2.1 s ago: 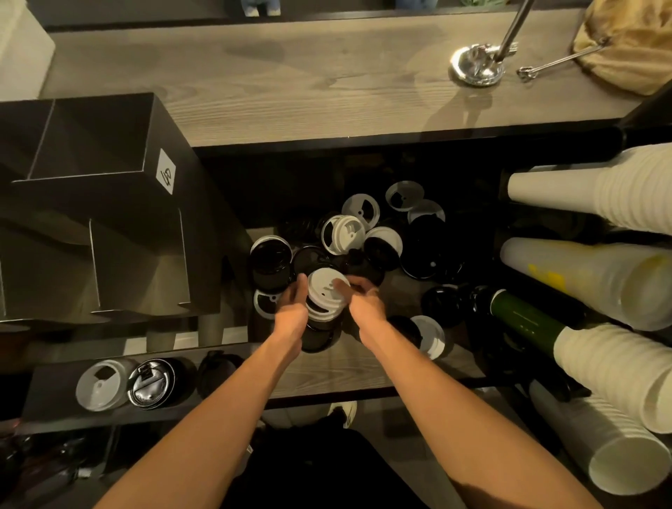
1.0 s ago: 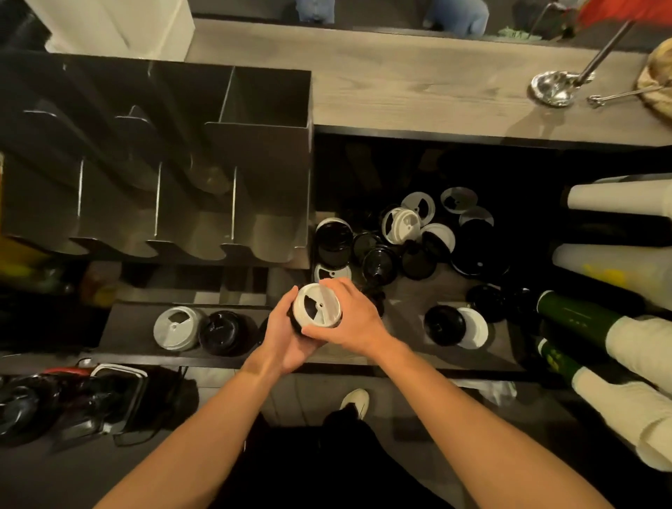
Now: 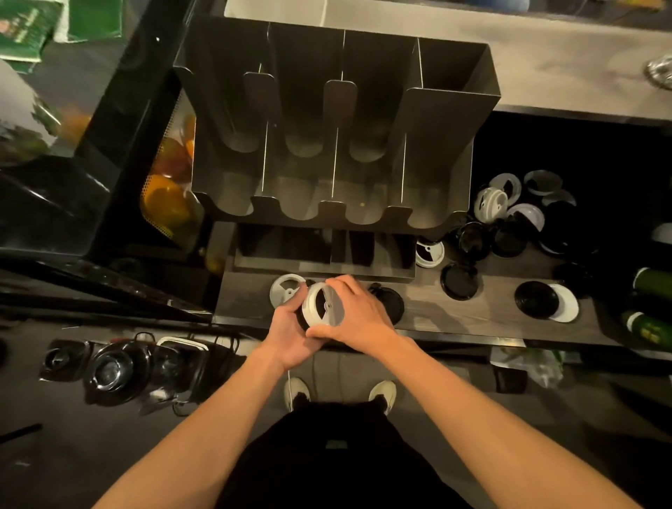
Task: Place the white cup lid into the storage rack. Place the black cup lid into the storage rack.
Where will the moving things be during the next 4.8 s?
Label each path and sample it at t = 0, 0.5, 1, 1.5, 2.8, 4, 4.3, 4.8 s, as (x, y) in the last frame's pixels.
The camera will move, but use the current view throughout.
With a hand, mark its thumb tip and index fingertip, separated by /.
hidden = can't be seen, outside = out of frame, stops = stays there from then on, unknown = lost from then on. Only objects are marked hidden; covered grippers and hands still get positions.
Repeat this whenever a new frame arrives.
white cup lid stack: (320, 305) (310, 294) (286, 288) (286, 292) stops
black cup lid: (303, 314) (283, 311) (246, 306) (241, 303) (386, 302) (381, 303) (396, 305) (389, 298)
left hand: (307, 284)/(334, 294) (275, 285)/(298, 289) (235, 280)/(260, 292) (232, 279)/(254, 290) (351, 284)/(360, 298) (366, 285)/(375, 300) (393, 277)/(397, 287) (479, 262)/(467, 257)
right hand: (307, 330)/(326, 276) (291, 308)/(318, 271) (266, 286)/(303, 269) (265, 292)/(303, 276) (381, 316)/(395, 283) (385, 320)/(390, 287) (397, 305)/(407, 289) (500, 260)/(517, 241)

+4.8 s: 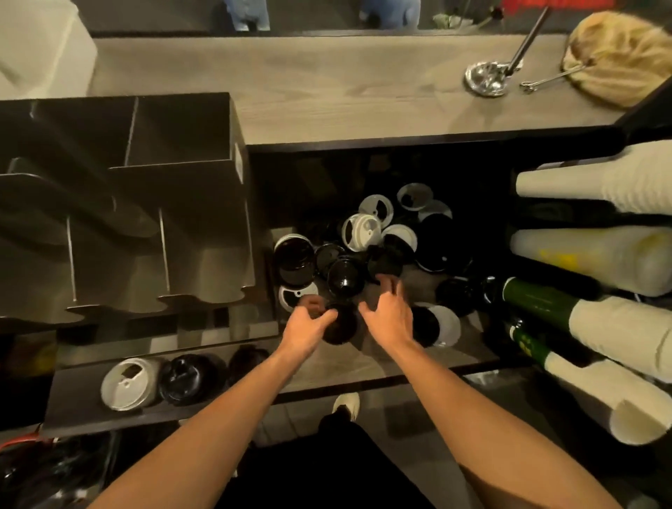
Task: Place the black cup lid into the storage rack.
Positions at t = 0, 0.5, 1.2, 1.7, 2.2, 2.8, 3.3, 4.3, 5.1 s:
black cup lid stack: (345, 275) (340, 277) (333, 303) (317, 313) (308, 319) (238, 370) (180, 414) (181, 396) (170, 396)
black cup lid: (384, 263) (376, 277) (369, 293) (341, 295) (321, 311) (247, 368) (182, 418) (231, 375) (227, 386)
left hand: (335, 309)/(325, 303) (344, 286)/(321, 276) (325, 307)/(322, 293) (316, 297)/(338, 302) (298, 297)/(325, 301) (222, 340)/(261, 349) (169, 389)/(201, 393) (151, 370)/(201, 388) (131, 367)/(182, 376)
right hand: (361, 300)/(379, 274) (371, 289)/(387, 258) (361, 311)/(378, 279) (329, 311)/(337, 272) (303, 334)/(312, 288) (222, 387)/(247, 327) (150, 442)/(190, 379) (237, 394)/(249, 347) (149, 429)/(162, 367)

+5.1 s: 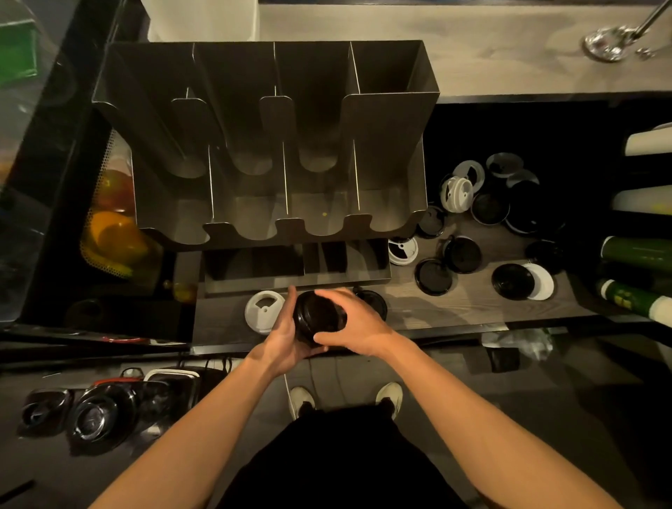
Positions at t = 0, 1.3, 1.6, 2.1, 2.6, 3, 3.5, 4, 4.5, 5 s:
black cup lid stack: (317, 316) (326, 317) (323, 326) (326, 319) (330, 314) (334, 312) (367, 300) (359, 307) stops
left hand: (293, 286)/(326, 301) (315, 294)/(339, 309) (303, 286)/(330, 309) (296, 282)/(335, 310) (332, 312)/(337, 307) (335, 309)/(340, 310) (350, 307)/(344, 305) (340, 311)/(343, 312) (347, 300)/(350, 303) (430, 277)/(424, 274)
right hand: (315, 335)/(315, 289) (346, 335)/(349, 284) (337, 352)/(316, 296) (325, 345)/(328, 294) (319, 332)/(336, 292) (322, 328)/(346, 290) (356, 316)/(385, 277) (354, 322)/(373, 290) (348, 319)/(384, 285) (448, 265)/(464, 252)

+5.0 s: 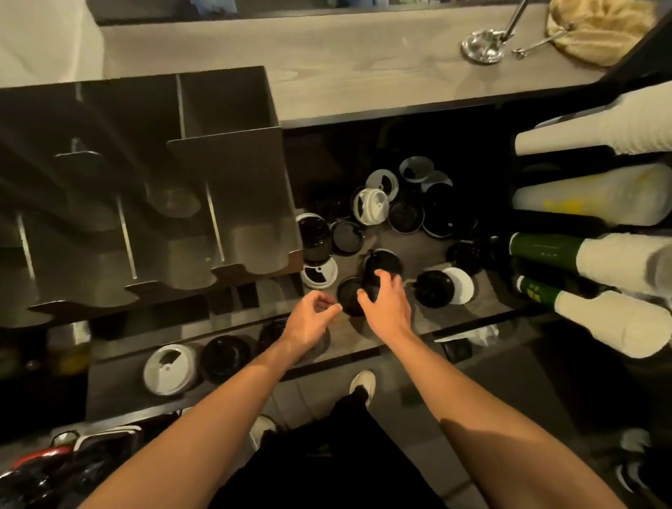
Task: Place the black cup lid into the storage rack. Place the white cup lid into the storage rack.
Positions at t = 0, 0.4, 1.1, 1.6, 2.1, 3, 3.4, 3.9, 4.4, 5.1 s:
black cup lid: (353, 296) (362, 291) (353, 291) (334, 295) (320, 311) (257, 362) (267, 361) (274, 346) (281, 346) (278, 337)
black cup lid: (382, 267) (376, 265) (377, 278) (368, 277) (330, 308) (265, 359) (273, 357) (277, 345) (283, 344) (277, 334)
left hand: (340, 305)/(335, 303) (371, 300)/(349, 271) (362, 297)/(348, 283) (339, 292)/(328, 284) (328, 307)/(323, 302) (257, 356)/(259, 348) (265, 359)/(269, 348) (259, 355)/(246, 343) (268, 346)/(262, 336) (364, 270)/(346, 253)
right hand: (360, 288)/(377, 270) (378, 281)/(385, 240) (378, 296)/(382, 256) (363, 294)/(373, 253) (327, 328)/(323, 279) (253, 389)/(253, 329) (258, 390)/(264, 332) (267, 367)/(281, 322) (266, 377)/(293, 311) (378, 270)/(382, 254)

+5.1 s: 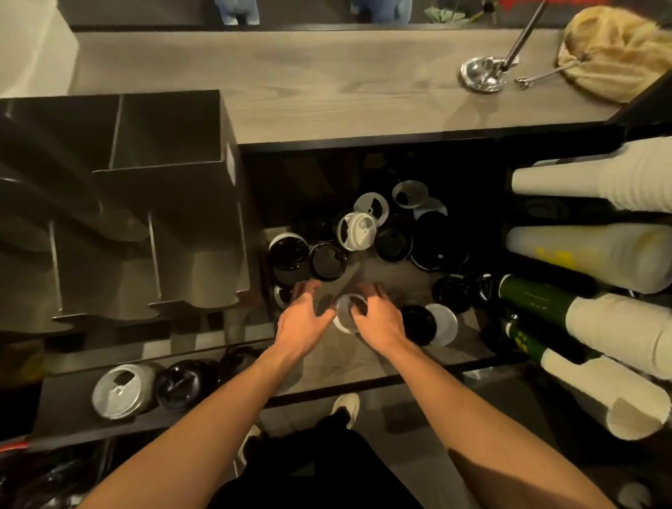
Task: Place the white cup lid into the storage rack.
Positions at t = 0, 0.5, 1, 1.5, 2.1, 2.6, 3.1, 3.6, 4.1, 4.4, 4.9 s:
white cup lid stack: (356, 231) (353, 231) (352, 242) (351, 247) (339, 270) (309, 317) (246, 354) (197, 393) (214, 411) (204, 413) (143, 413)
black cup lid stack: hidden hidden (345, 243) (343, 250) (324, 276) (294, 330) (223, 387) (158, 428) (180, 445) (155, 437) (115, 425)
left hand: (335, 304)/(320, 283) (357, 239)/(333, 219) (359, 239)/(343, 232) (349, 236)/(342, 234) (323, 258)/(346, 263) (294, 301)/(321, 305) (220, 354)/(249, 348) (152, 386)/(196, 384) (186, 399)/(224, 399) (175, 401)/(218, 395) (110, 392)/(157, 389)
right hand: (352, 304)/(360, 286) (367, 251)/(368, 208) (346, 256)/(355, 215) (338, 263)/(347, 224) (327, 287)/(338, 241) (296, 336)/(297, 291) (233, 369)/(232, 340) (184, 391)/(171, 381) (196, 400)/(199, 368) (175, 423)/(203, 360) (90, 446)/(123, 391)

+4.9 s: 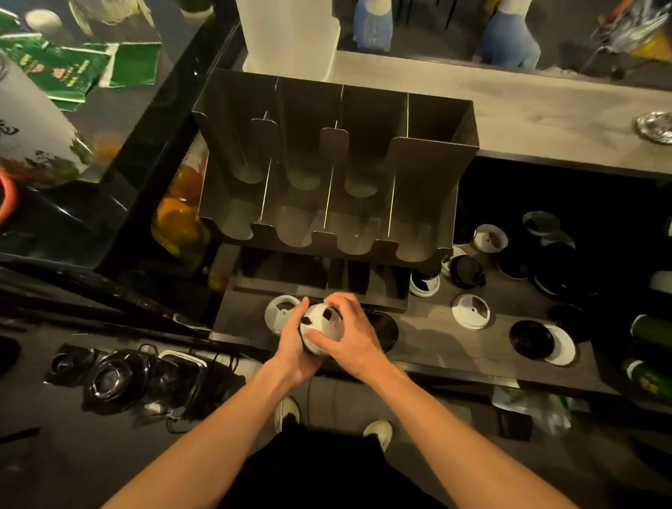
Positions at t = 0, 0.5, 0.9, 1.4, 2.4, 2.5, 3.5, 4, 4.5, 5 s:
white cup lid stack: (321, 327) (295, 313) (288, 304) (287, 308) (286, 314) (286, 314) (279, 316) (275, 322) (281, 305) (275, 313)
black cup lid stack: (308, 326) (280, 311) (268, 318) (266, 323) (264, 326) (262, 325) (260, 323) (255, 329) (238, 321) (239, 322)
left hand: (310, 301)/(335, 312) (279, 290)/(311, 303) (278, 296)/(300, 306) (276, 296)/(298, 307) (273, 296)/(291, 306) (272, 297)/(288, 305) (276, 294)/(294, 313) (271, 297)/(291, 316) (238, 296)/(255, 312) (239, 298)/(255, 313)
right hand: (305, 330)/(324, 302) (278, 323)/(295, 284) (269, 315)/(288, 278) (270, 314)/(292, 280) (272, 326)/(298, 288) (272, 326)/(301, 289) (267, 333)/(291, 285) (262, 341)/(282, 294) (263, 314)/(295, 286) (263, 324)/(289, 298)

